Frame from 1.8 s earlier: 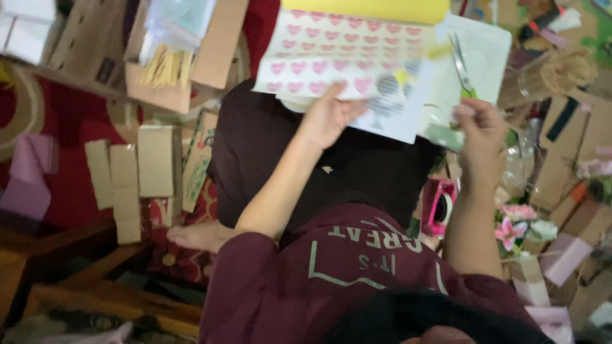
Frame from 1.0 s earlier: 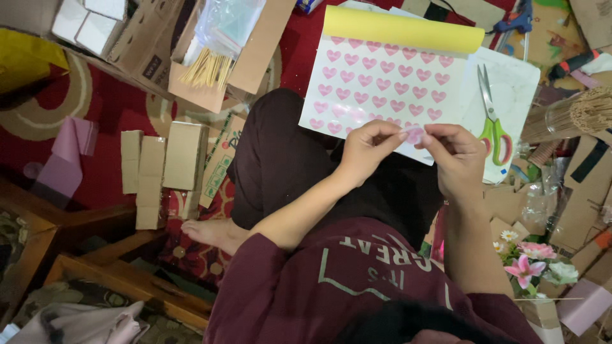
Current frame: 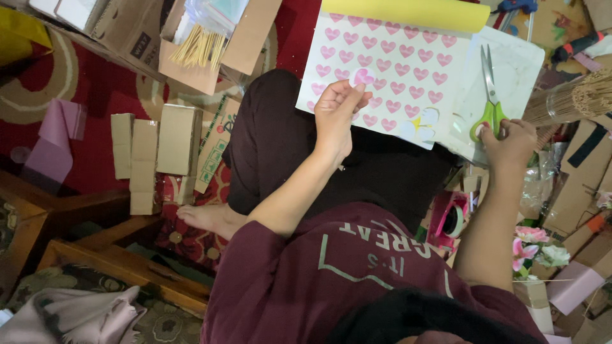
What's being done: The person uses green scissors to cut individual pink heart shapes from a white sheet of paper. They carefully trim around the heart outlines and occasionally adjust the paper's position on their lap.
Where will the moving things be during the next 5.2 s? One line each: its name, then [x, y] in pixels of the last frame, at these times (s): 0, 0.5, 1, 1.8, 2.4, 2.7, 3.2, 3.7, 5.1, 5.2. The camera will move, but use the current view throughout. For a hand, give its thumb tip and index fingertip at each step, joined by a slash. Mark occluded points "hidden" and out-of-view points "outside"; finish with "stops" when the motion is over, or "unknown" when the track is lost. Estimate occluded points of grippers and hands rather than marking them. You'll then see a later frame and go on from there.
green-handled scissors: [492, 98] [520, 106] [465, 110] [408, 143] [409, 141] [411, 140] [424, 136] [420, 138] [414, 138] [414, 139]
small pink heart cutout: [362, 79] [352, 78] [351, 83] [376, 97] [407, 114] [409, 111] [417, 111] [413, 112] [409, 111] [408, 112]
left hand: [360, 87]/[353, 88] [352, 88]/[347, 91] [352, 88]/[345, 96] [375, 102]/[370, 91] [406, 116]/[400, 109] [408, 115]/[403, 109] [414, 115]/[410, 111] [410, 116]/[407, 109] stops
right hand: [486, 124]/[503, 124] [520, 130]/[540, 122] [469, 150]/[476, 135] [408, 190]/[388, 166] [410, 196]/[383, 162] [412, 193]/[384, 160] [427, 184]/[394, 159] [423, 190]/[392, 161] [418, 182]/[394, 164] [419, 183]/[395, 166]

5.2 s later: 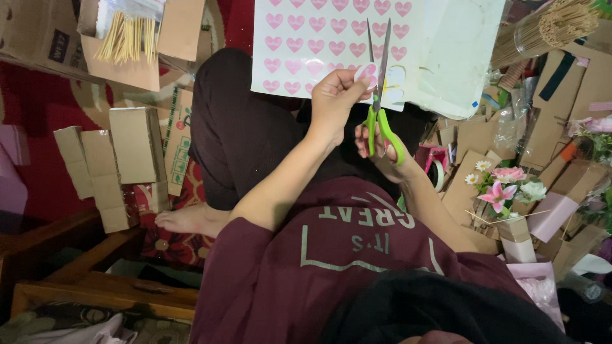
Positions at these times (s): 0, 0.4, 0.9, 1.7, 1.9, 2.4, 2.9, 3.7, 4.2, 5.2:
green-handled scissors: [376, 105] [377, 106] [379, 111] [381, 116] [382, 115] [381, 116] [380, 117] [386, 110] [387, 110] [381, 110]
small pink heart cutout: [366, 75] [367, 77] [368, 80] [371, 84] [372, 86] [372, 91] [370, 94] [379, 90] stops
left hand: [367, 81]/[364, 76] [365, 82]/[363, 77] [367, 83]/[363, 76] [369, 81]/[368, 75] [371, 84]/[369, 86] [372, 86]/[370, 89] [372, 88]/[365, 88] [376, 93]/[373, 88] [377, 94]/[375, 84] [375, 90]/[370, 87]
right hand: [388, 151]/[364, 135] [388, 151]/[367, 138] [392, 154]/[371, 142] [394, 161]/[374, 148] [397, 160]/[377, 149] [398, 160]/[377, 150] [399, 160]/[378, 153] [403, 147]/[373, 141] [405, 152]/[373, 143] [398, 152]/[365, 144]

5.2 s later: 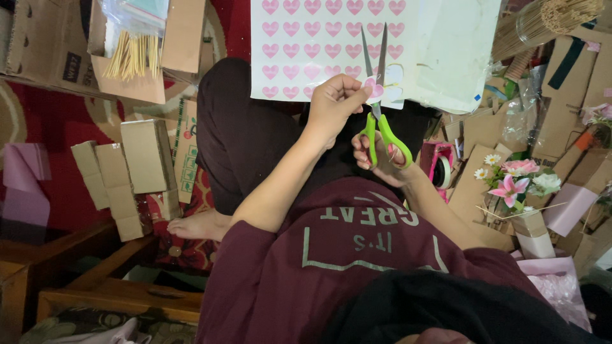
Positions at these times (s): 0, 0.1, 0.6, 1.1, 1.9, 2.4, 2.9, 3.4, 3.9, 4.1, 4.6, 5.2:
green-handled scissors: [376, 110] [376, 110] [377, 110] [378, 109] [383, 112] [382, 114] [380, 114] [380, 116] [382, 119] stops
small pink heart cutout: [372, 90] [372, 90] [373, 90] [372, 90] [373, 88] [369, 85] [366, 84] [365, 84] [367, 82] [369, 82] [370, 82] [365, 79]
left hand: [368, 90]/[364, 88] [368, 91]/[364, 88] [369, 90]/[366, 87] [369, 89]/[365, 85] [368, 84]/[367, 78] [363, 78]/[369, 69] [363, 85]/[363, 86] [363, 84]/[363, 86] [363, 82]/[364, 82] [364, 81]/[364, 81] [364, 75]/[363, 72] [365, 82]/[361, 75]
right hand: [395, 151]/[364, 144] [395, 151]/[364, 144] [391, 147]/[367, 143] [392, 150]/[369, 145] [397, 154]/[376, 147] [394, 155]/[377, 150] [391, 158]/[373, 149] [390, 159]/[373, 151] [392, 162]/[376, 152] [393, 161]/[378, 151] [396, 163]/[381, 155] [393, 168]/[378, 157]

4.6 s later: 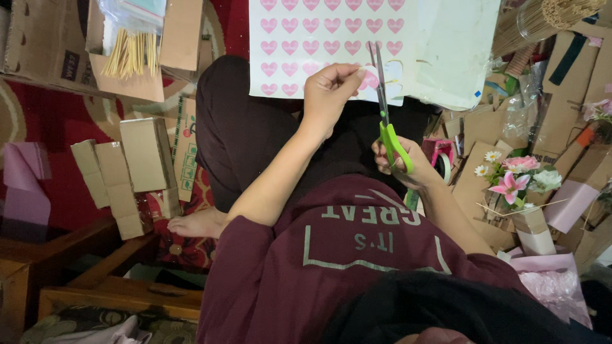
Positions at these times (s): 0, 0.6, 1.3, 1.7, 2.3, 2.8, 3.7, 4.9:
green-handled scissors: [384, 118] [382, 120] [380, 114] [379, 114] [384, 117] [383, 117] [414, 93] [411, 61]
small pink heart cutout: [369, 78] [365, 76] [369, 80] [368, 79] [370, 82] [370, 82] [414, 53] [411, 10]
left hand: [363, 72]/[362, 68] [364, 78]/[361, 72] [367, 83]/[363, 77] [366, 83]/[361, 78] [369, 84]/[366, 76] [369, 85]/[366, 75] [413, 53]/[414, 48] [407, 10]/[407, 9]
right hand: [395, 161]/[381, 152] [393, 166]/[377, 154] [389, 160]/[370, 150] [391, 158]/[371, 151] [395, 160]/[380, 152] [393, 161]/[380, 152] [411, 132]/[401, 130] [417, 97]/[394, 95]

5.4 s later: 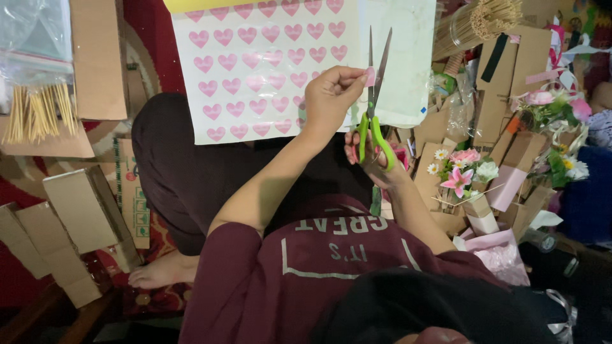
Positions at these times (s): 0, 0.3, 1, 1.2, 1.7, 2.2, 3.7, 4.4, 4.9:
green-handled scissors: [370, 111] [370, 112] [370, 112] [370, 112] [369, 115] [368, 116] [370, 121] [390, 118] [409, 110]
small pink heart cutout: [369, 76] [369, 79] [366, 80] [365, 80] [364, 81] [363, 82] [363, 92] [385, 85] [409, 74]
left hand: [365, 79]/[365, 74] [366, 81]/[366, 75] [362, 80]/[362, 78] [362, 80]/[361, 77] [361, 81]/[360, 78] [360, 82]/[360, 78] [361, 89]/[363, 86] [387, 81]/[388, 81] [407, 69]/[411, 75]
right hand: [381, 155]/[356, 143] [381, 157]/[356, 145] [378, 154]/[358, 146] [379, 155]/[359, 146] [378, 155]/[359, 149] [376, 158]/[359, 150] [379, 164]/[363, 155] [395, 159]/[382, 152] [412, 147]/[401, 144]

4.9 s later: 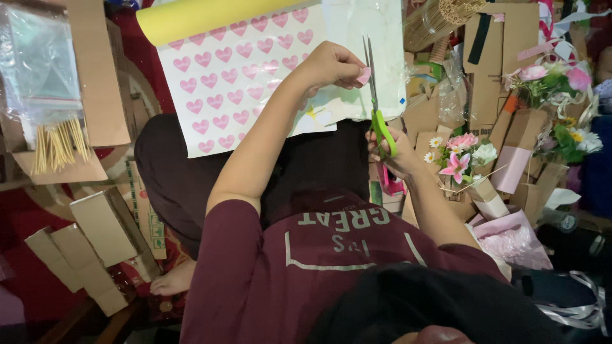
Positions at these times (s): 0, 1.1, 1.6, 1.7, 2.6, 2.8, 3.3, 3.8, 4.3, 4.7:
green-handled scissors: [375, 107] [384, 106] [383, 106] [382, 107] [392, 95] [420, 79] [427, 86] [430, 85] [423, 80] [410, 68]
small pink heart cutout: [363, 75] [370, 71] [366, 71] [365, 71] [320, 56] [327, 38] [338, 33] [346, 29] [354, 25] [354, 25]
left hand: [360, 71]/[365, 76] [368, 66]/[373, 71] [365, 67]/[369, 71] [364, 66]/[369, 71] [320, 54]/[319, 51] [327, 33]/[330, 23] [362, 10]/[360, 16] [342, 36]/[364, 18] [341, 26]/[355, 13] [290, 102]/[284, 95]
right hand: [381, 142]/[374, 140] [388, 142]/[385, 139] [385, 144]/[386, 139] [383, 143]/[386, 139] [400, 118]/[383, 126] [420, 113]/[404, 120] [422, 126]/[408, 128] [425, 123]/[410, 124] [421, 119]/[405, 122] [406, 106]/[394, 107]

